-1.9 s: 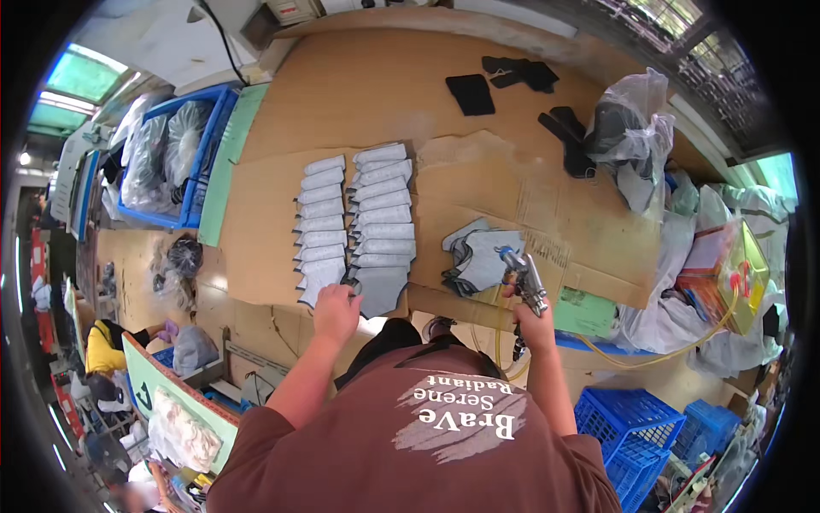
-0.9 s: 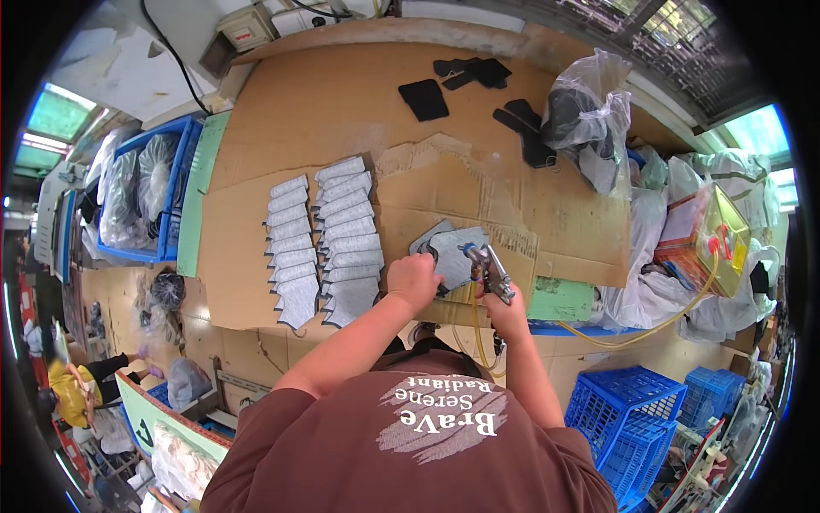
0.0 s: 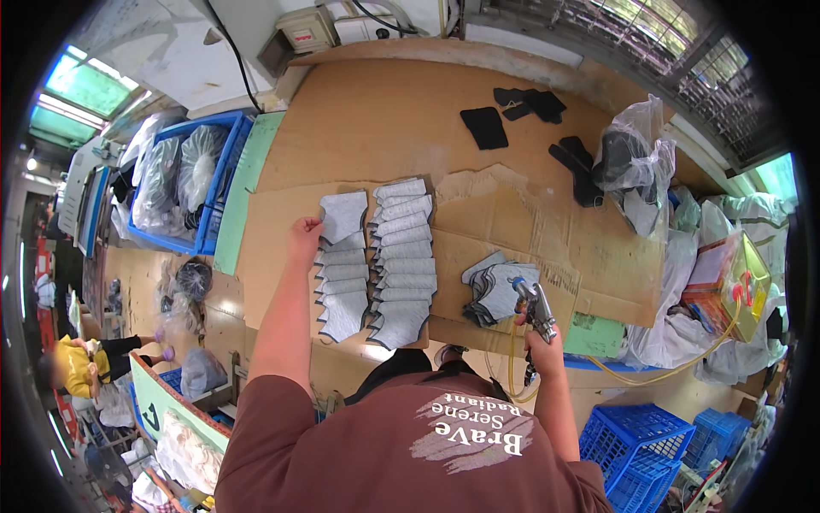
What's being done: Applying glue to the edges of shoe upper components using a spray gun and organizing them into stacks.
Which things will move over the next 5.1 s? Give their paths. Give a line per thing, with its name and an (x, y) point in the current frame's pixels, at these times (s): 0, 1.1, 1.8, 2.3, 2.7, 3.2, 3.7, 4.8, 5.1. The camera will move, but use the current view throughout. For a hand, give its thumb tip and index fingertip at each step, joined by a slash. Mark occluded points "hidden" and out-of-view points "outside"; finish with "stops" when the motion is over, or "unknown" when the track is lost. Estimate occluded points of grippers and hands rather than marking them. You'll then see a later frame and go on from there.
metal glue spray gun: (537, 308) (525, 316) (525, 309) (548, 312) (545, 313) (532, 309) (520, 310) (543, 312) (534, 310)
gray fabric shoe piece: (342, 215) (362, 202) stops
gray fabric shoe piece: (507, 287) (507, 287) (507, 287) (511, 286) (413, 239) (355, 215) stops
gray fabric shoe piece: hidden hidden hidden hidden (506, 286) (506, 286) (506, 286) (352, 239) (345, 237)
left hand: (321, 225)/(319, 223) (458, 315)/(452, 301) (482, 309)/(474, 304) (483, 306)/(474, 301) (382, 254)/(377, 246) (324, 239)/(316, 234) (479, 313)/(472, 301) (328, 257)/(326, 255) (318, 255)/(315, 254)
right hand: (528, 336)/(522, 313) (516, 340)/(512, 326) (517, 332)/(513, 319) (535, 332)/(533, 321) (533, 338)/(531, 313) (523, 334)/(519, 317) (512, 330)/(508, 317) (531, 337)/(527, 316) (525, 337)/(519, 321)

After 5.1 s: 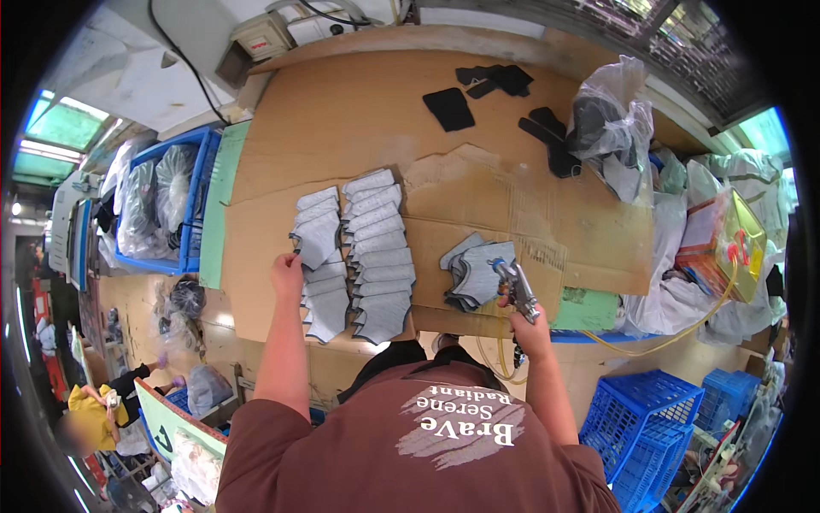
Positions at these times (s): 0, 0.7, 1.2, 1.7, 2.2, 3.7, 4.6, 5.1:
metal glue spray gun: (519, 289) (513, 288) (528, 284) (518, 290) (504, 291) (516, 305) (510, 292) (530, 290)
gray fabric shoe piece: (483, 271) (483, 271) (479, 269) (319, 254) (318, 241) stops
gray fabric shoe piece: hidden hidden hidden (480, 272) (480, 272) (318, 264) (323, 255) (323, 255)
left hand: (297, 259)/(295, 259) (466, 298)/(457, 287) (452, 287)/(443, 284) (303, 275)/(301, 275) (447, 291)/(438, 282) (301, 279)/(299, 280) (458, 298)/(454, 286) (457, 291)/(449, 286)

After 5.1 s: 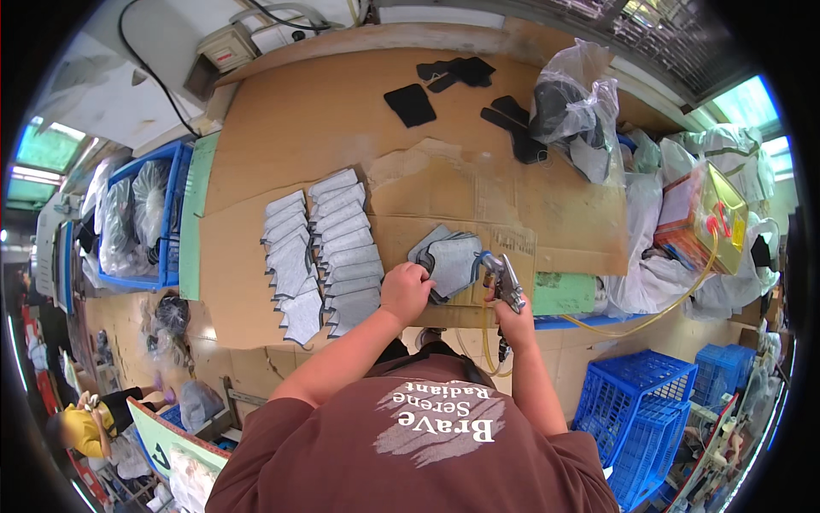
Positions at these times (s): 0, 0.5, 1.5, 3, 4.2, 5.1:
metal glue spray gun: (505, 280) (496, 283) (490, 281) (475, 281) (517, 278) (513, 279)
gray fabric shoe piece: (452, 263) (301, 279) (294, 264) stops
left hand: (432, 285)/(423, 280) (291, 300)/(287, 297) (435, 290)/(427, 283) (437, 295)/(429, 286) (542, 473)/(545, 466) (458, 295)/(442, 289)
right hand: (496, 302)/(492, 291) (492, 308)/(483, 291) (484, 305)/(478, 293) (474, 303)/(467, 293) (516, 306)/(504, 289) (510, 305)/(501, 294)

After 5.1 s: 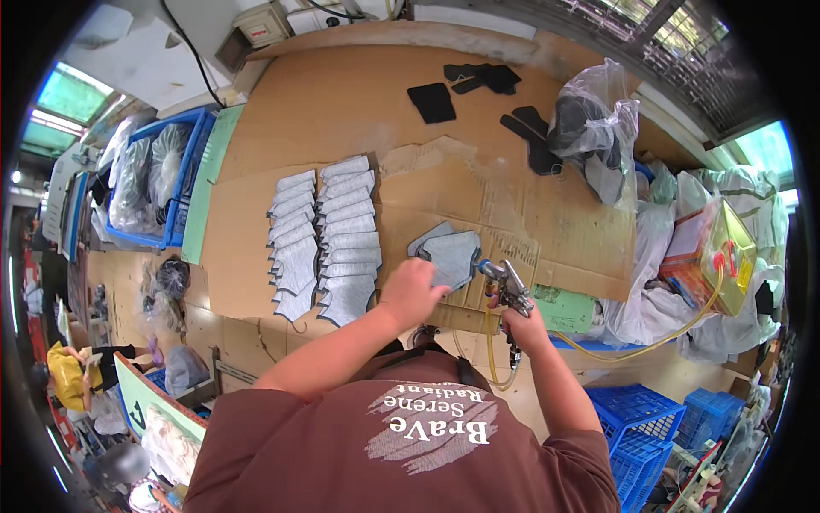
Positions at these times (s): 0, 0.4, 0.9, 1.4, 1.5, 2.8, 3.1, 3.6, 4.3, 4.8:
metal glue spray gun: (509, 286) (505, 287) (501, 288) (487, 288) (485, 286) (498, 278) (482, 283) (476, 280) (498, 276) (499, 277)
gray fabric shoe piece: (452, 258) (450, 260) (310, 267) (288, 264) (288, 264) (288, 264) (288, 264) (288, 264) (288, 264) hidden
gray fabric shoe piece: hidden hidden (449, 262) (449, 262) (449, 262) (433, 254) (303, 279) (294, 289) stops
gray fabric shoe piece: hidden hidden hidden hidden hidden hidden (448, 261) (448, 261) (450, 260) (337, 200)
left hand: (450, 293)/(435, 285) (429, 286)/(419, 279) (302, 291)/(301, 281) (320, 283)/(314, 277) (377, 279)/(371, 275) (412, 270)/(404, 270) (291, 292)/(290, 288) (345, 283)/(340, 280) (436, 285)/(423, 280) (316, 216)/(314, 214)
right hand: (502, 312)/(495, 300) (496, 312)/(489, 296) (496, 316)/(489, 295) (482, 314)/(474, 302) (478, 312)/(471, 297) (488, 302)/(481, 288) (476, 308)/(468, 291) (470, 305)/(463, 292) (488, 297)/(483, 281) (490, 303)/(484, 282)

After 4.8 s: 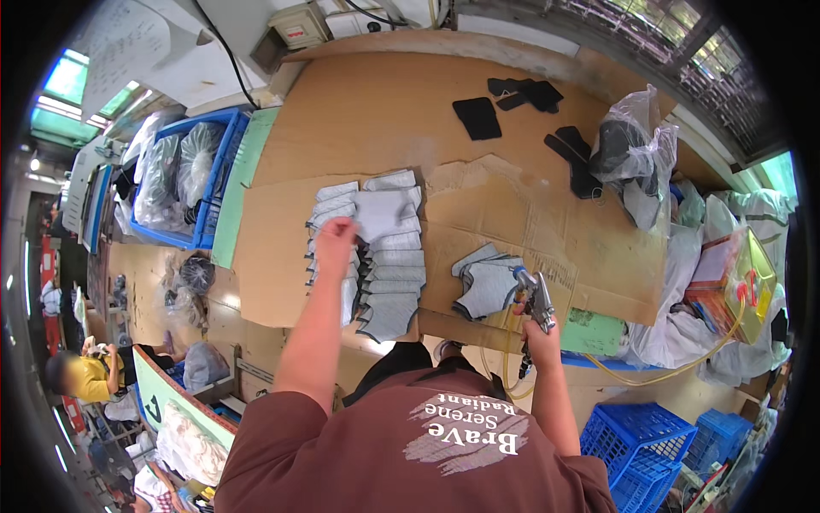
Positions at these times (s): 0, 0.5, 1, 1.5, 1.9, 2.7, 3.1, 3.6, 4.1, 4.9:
metal glue spray gun: (538, 299) (525, 303) (502, 304) (529, 307) (533, 308) (506, 305) (511, 301) (536, 302) (514, 305) (536, 299)
gray fabric shoe piece: (381, 214) (335, 203) stops
gray fabric shoe piece: (489, 287) (489, 287) (489, 287) (488, 286) (439, 230) (388, 179) stops
gray fabric shoe piece: hidden hidden hidden hidden (493, 279) (493, 279) (493, 279) (491, 275) (423, 206) (423, 206)
left hand: (357, 228)/(354, 226) (314, 216)/(311, 213) (468, 307)/(457, 299) (466, 305)/(456, 299) (417, 243)/(413, 245) (464, 297)/(455, 288) (474, 307)/(464, 298) (452, 279)/(444, 279) (425, 264)/(414, 260) (470, 306)/(460, 302)
right hand: (528, 324)/(523, 304) (515, 327)/(509, 314) (499, 328)/(494, 318) (519, 328)/(516, 315) (522, 330)/(519, 318) (503, 329)/(498, 317) (506, 323)/(501, 310) (525, 321)/(522, 308) (508, 328)/(502, 317) (525, 319)/(522, 305)

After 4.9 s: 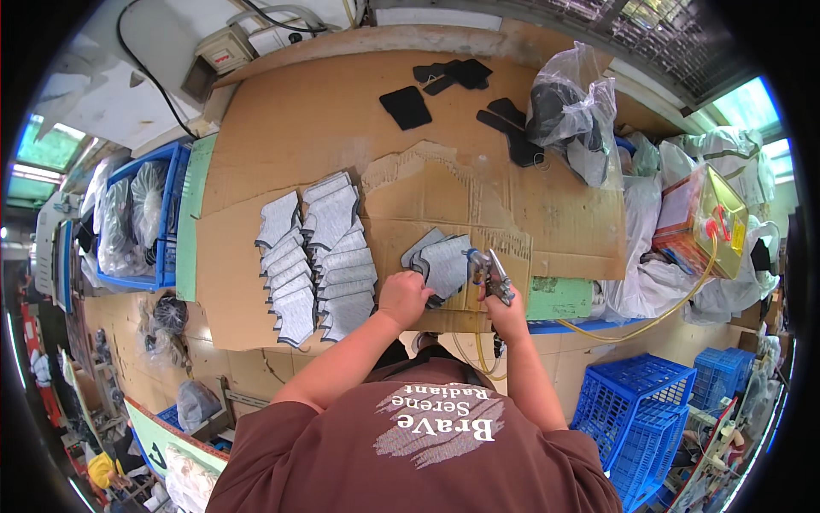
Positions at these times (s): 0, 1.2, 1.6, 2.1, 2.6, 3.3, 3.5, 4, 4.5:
metal glue spray gun: (495, 276) (464, 283) (485, 275) (466, 284) (481, 281) (460, 278) (467, 274) (489, 271) (466, 282)
gray fabric shoe piece: (445, 264) (330, 218) stops
gray fabric shoe piece: hidden (443, 264) (443, 264) (443, 262) (342, 234) stops
gray fabric shoe piece: hidden hidden hidden hidden (443, 264) (443, 264) (443, 264) (439, 265) (342, 242)
left hand: (430, 294)/(419, 292) (433, 294)/(421, 288) (432, 293)/(421, 287) (430, 289)/(420, 286) (333, 260)/(322, 255) (433, 296)/(422, 293) (431, 295)/(421, 293) (418, 287)/(409, 288) (359, 280)/(350, 277)
right hand: (487, 297)/(481, 284) (463, 304)/(455, 294) (482, 296)/(474, 286) (465, 306)/(458, 293) (476, 306)/(468, 292) (458, 300)/(454, 290) (465, 297)/(461, 287) (484, 292)/(477, 280) (466, 306)/(458, 294)

